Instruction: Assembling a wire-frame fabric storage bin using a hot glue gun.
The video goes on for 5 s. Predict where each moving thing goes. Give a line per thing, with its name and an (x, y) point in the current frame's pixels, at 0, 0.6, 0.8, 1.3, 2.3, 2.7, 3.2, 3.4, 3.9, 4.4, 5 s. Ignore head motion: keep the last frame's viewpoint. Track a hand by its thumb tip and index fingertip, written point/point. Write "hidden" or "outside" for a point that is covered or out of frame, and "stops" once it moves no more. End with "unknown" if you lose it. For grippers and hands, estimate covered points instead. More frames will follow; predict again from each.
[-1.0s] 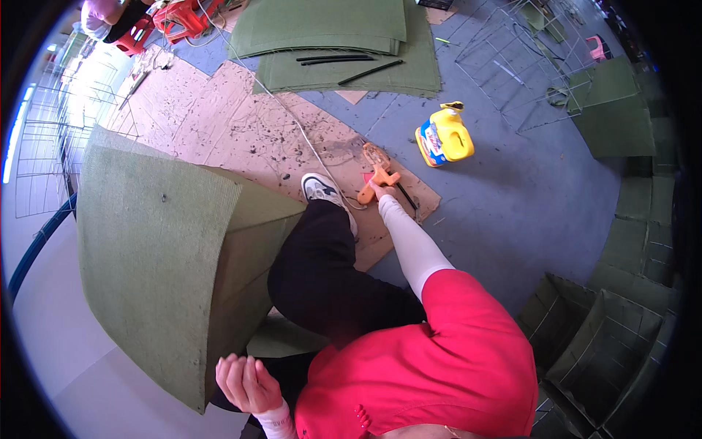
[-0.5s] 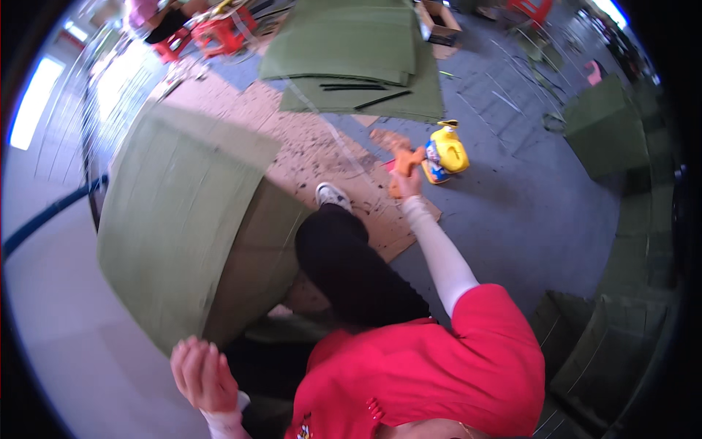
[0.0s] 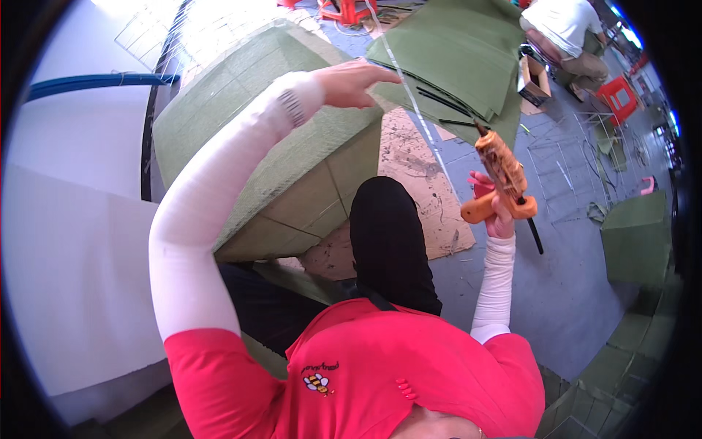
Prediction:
orange hot glue gun: (505, 181) (390, 201) (379, 204) (376, 199) (361, 211) (362, 213) (358, 217) (358, 218) (362, 217) stops
green mesh fabric flap: (269, 126) (261, 143) (248, 156) (212, 147) (201, 148) (197, 149) (193, 149) (194, 148) (196, 147) (196, 147) (209, 145)
left hand: (368, 96)/(398, 80) (322, 79)/(320, 75) (264, 90)/(261, 81) (190, 114)/(187, 113) unknown
right hand: (497, 200)/(488, 168) (399, 231)/(393, 198) (390, 229)/(381, 197) (385, 224)/(379, 192) (370, 229)/(368, 200) (370, 231)/(369, 202) (369, 231)/(365, 206) (371, 231)/(366, 206) (371, 232)/(367, 206) (372, 233)/(368, 206) (376, 232)/(374, 206)

